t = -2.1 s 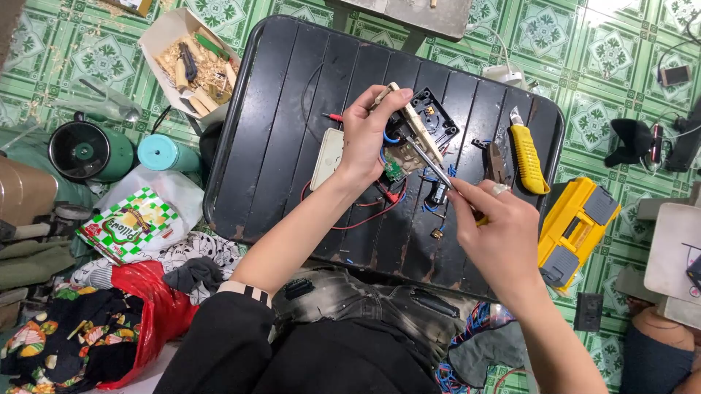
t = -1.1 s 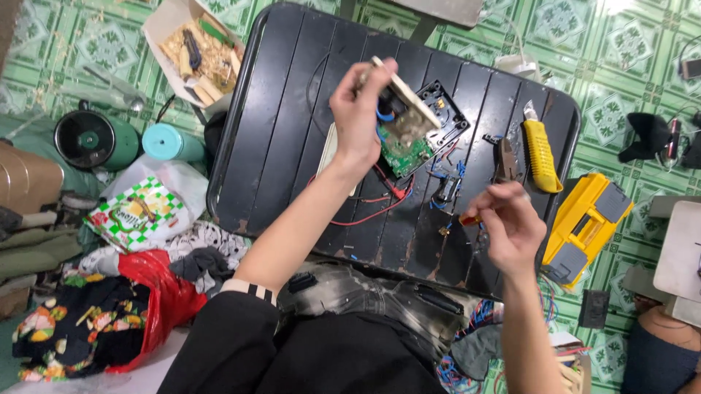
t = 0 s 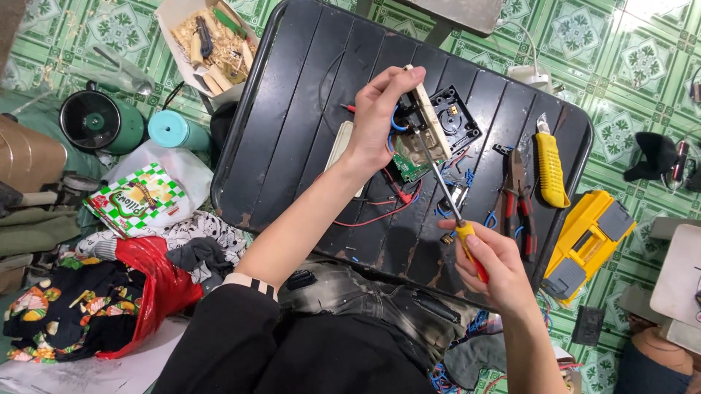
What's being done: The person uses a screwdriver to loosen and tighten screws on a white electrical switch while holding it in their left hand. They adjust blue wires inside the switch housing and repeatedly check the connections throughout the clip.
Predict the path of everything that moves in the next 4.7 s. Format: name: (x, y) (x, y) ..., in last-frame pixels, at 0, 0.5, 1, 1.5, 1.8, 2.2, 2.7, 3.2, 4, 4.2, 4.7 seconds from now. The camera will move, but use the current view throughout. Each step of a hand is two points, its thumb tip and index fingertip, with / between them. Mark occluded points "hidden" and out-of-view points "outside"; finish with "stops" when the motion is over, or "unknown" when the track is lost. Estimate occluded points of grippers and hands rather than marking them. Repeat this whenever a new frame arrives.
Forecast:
white electrical switch plate with blue wires: (421, 116) (422, 119) (422, 118) (423, 120) (426, 124) (430, 129) (430, 128) stops
screwdriver with yellow and red handle: (456, 213) (458, 214) (455, 213) (456, 216) (457, 221) (462, 227) (473, 227) (461, 228) (471, 219) stops
left hand: (419, 74)/(414, 89) (418, 74)/(415, 90) (418, 76)/(418, 88) (427, 84)/(415, 96) (435, 92)/(418, 102) (442, 98)/(427, 106) (439, 96)/(423, 105) (435, 93)/(421, 101) (432, 89)/(424, 100) stops
right hand: (465, 237)/(438, 225) (469, 237)/(439, 227) (467, 238)/(436, 228) (469, 241)/(435, 232) (472, 247)/(440, 240) (471, 248)/(447, 237) (478, 252)/(484, 228) (480, 280)/(467, 238) (499, 257)/(509, 230) (504, 259)/(487, 241) (499, 263)/(493, 242)

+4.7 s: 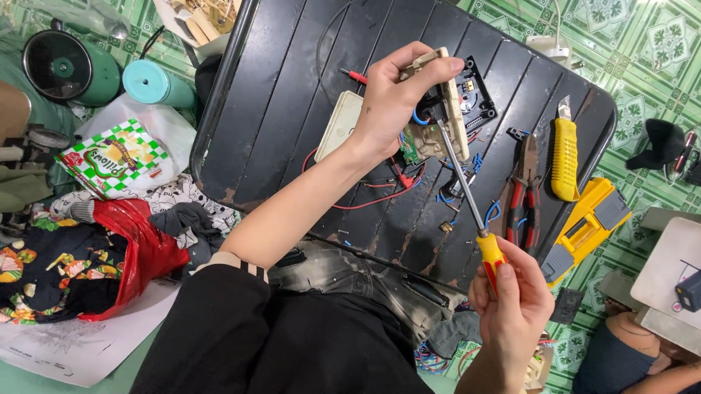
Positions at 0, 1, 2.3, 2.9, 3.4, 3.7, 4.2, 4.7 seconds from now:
screwdriver with yellow and red handle: (478, 218) (480, 218) (484, 220) (479, 219) (485, 224) (493, 226) (491, 229) (480, 224)
right hand: (503, 265)/(498, 241) (482, 252)/(529, 239) (488, 266)/(509, 242) (481, 261)/(502, 242) (502, 252)/(495, 250) (513, 260)/(497, 253) (507, 278)/(504, 239) (489, 267)/(493, 237)

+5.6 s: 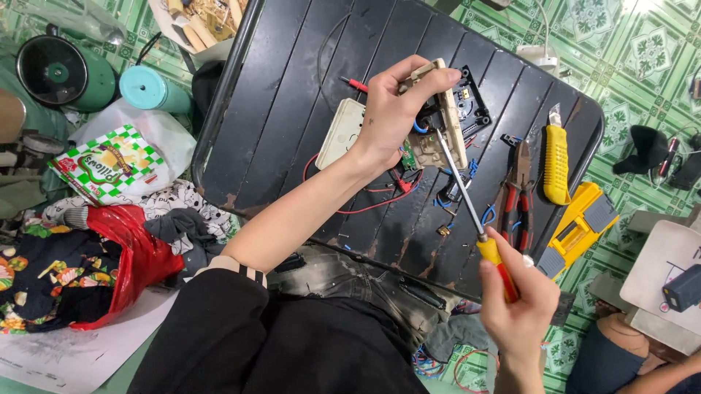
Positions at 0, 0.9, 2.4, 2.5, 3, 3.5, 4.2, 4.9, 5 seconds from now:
white electrical switch plate with blue wires: (441, 114) (445, 122) (471, 109) (479, 116) (486, 132) (485, 124) (483, 120) (473, 113) (472, 113)
screwdriver with yellow and red handle: (476, 222) (481, 234) (498, 211) (496, 205) (493, 195) (487, 190) (494, 189) (534, 201) (557, 136)
left hand: (454, 76)/(443, 91) (461, 82)/(453, 95) (477, 120)/(462, 62) (483, 136)/(470, 76) (484, 146)/(476, 86) (490, 140)/(481, 90) (478, 110)/(476, 80) unknown
right hand: (489, 262)/(489, 233) (503, 275)/(491, 255) (481, 229)/(497, 223) (479, 224)/(494, 219) (479, 216)/(495, 214) (476, 215)/(493, 214) (478, 215)/(493, 211) (469, 204)/(488, 184) (453, 199)/(471, 171)

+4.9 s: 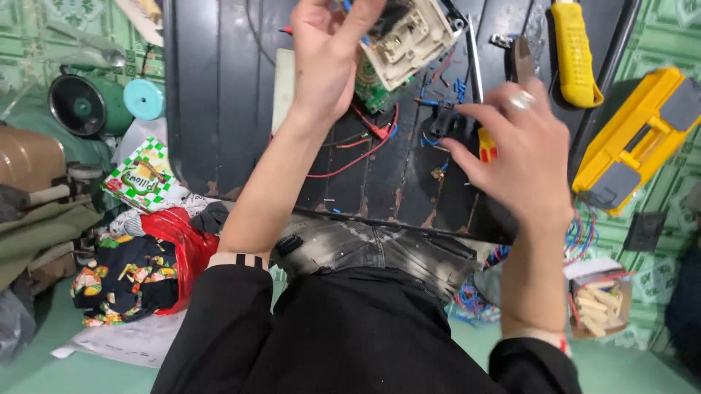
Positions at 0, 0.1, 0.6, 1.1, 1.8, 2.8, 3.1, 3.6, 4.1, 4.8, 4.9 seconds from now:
white electrical switch plate with blue wires: (392, 23) (390, 22) (416, 35) (439, 60) (448, 64) (443, 65) (443, 71) (438, 66) stops
screwdriver with yellow and red handle: (482, 115) (490, 16) stops
right hand: (443, 137)/(462, 107) (425, 136)/(442, 96) (455, 73)/(476, 51) (461, 76)/(461, 74) (462, 80)/(461, 72) (461, 70)/(446, 75) (452, 77)/(445, 81) (458, 75)/(463, 63) (453, 103)/(485, 60) (448, 114)/(480, 73) (450, 114)/(480, 77)

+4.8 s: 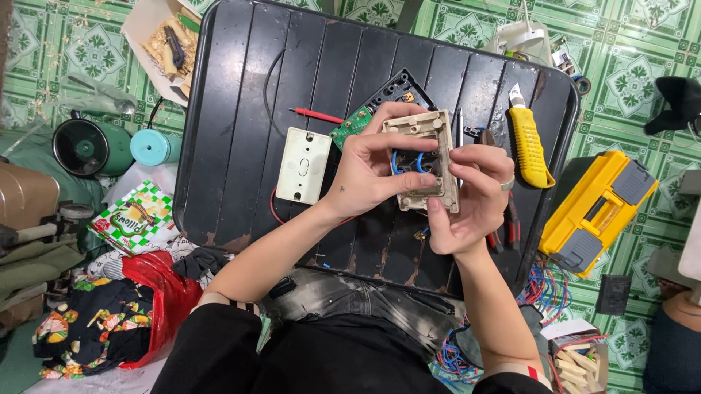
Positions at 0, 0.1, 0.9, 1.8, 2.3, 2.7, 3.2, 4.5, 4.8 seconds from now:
white electrical switch plate with blue wires: (421, 161) (420, 161) (414, 163) (409, 157) (412, 153) (408, 152) (412, 150) (419, 158) (420, 157)
left hand: (436, 186)/(435, 143) (436, 187)/(434, 145) (434, 184)/(414, 150) (424, 168)/(428, 143) (427, 166)/(432, 134) (427, 162)/(429, 130) (430, 173)/(406, 130) (432, 173)/(410, 153) (435, 175)/(408, 153)
right hand: (429, 195)/(453, 167) (430, 195)/(453, 169) (429, 171)/(431, 170) (422, 165)/(427, 163) (431, 158)/(428, 157) (432, 155)/(427, 153) (431, 159)/(432, 160) (437, 159)/(436, 166) (441, 161)/(436, 169)

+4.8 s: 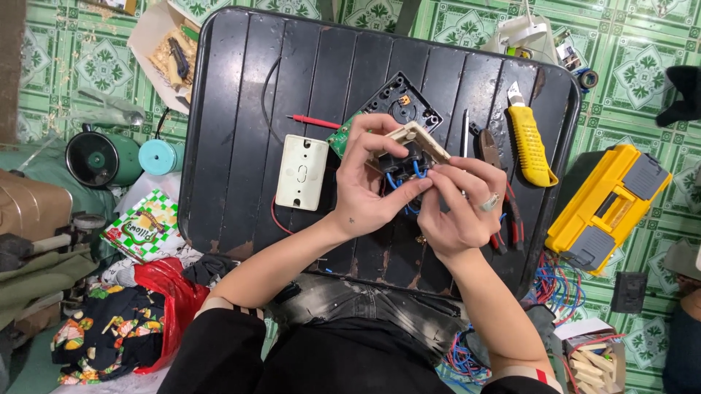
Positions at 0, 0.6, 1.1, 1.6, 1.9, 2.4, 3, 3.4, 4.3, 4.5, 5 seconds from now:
white electrical switch plate with blue wires: (412, 159) (407, 142) (389, 136) (363, 136) (361, 121) (362, 126) (364, 127) (368, 135) (372, 140) stops
screwdriver with yellow and red handle: (464, 144) (464, 144) (464, 144) (464, 144) (464, 144) (464, 144) (462, 218) (434, 264) (416, 251) stops
left hand: (427, 177)/(399, 156) (406, 138)/(387, 117) (383, 126)/(382, 114) (348, 116)/(342, 97) (337, 105)/(334, 81) (338, 98)/(335, 78) (341, 108)/(344, 86) (355, 119)/(354, 97) (379, 139)/(374, 120) (381, 142)/(378, 125) (389, 151)/(384, 133)
right hand: (433, 162)/(429, 170) (424, 153)/(444, 136) (496, 151)/(487, 143) (428, 179)/(435, 177) (400, 223)/(418, 179) (483, 224)/(484, 222) (475, 237)/(481, 215) (448, 284)/(462, 253) (432, 265)/(440, 241) (430, 264)/(440, 243) (426, 271)/(435, 244)

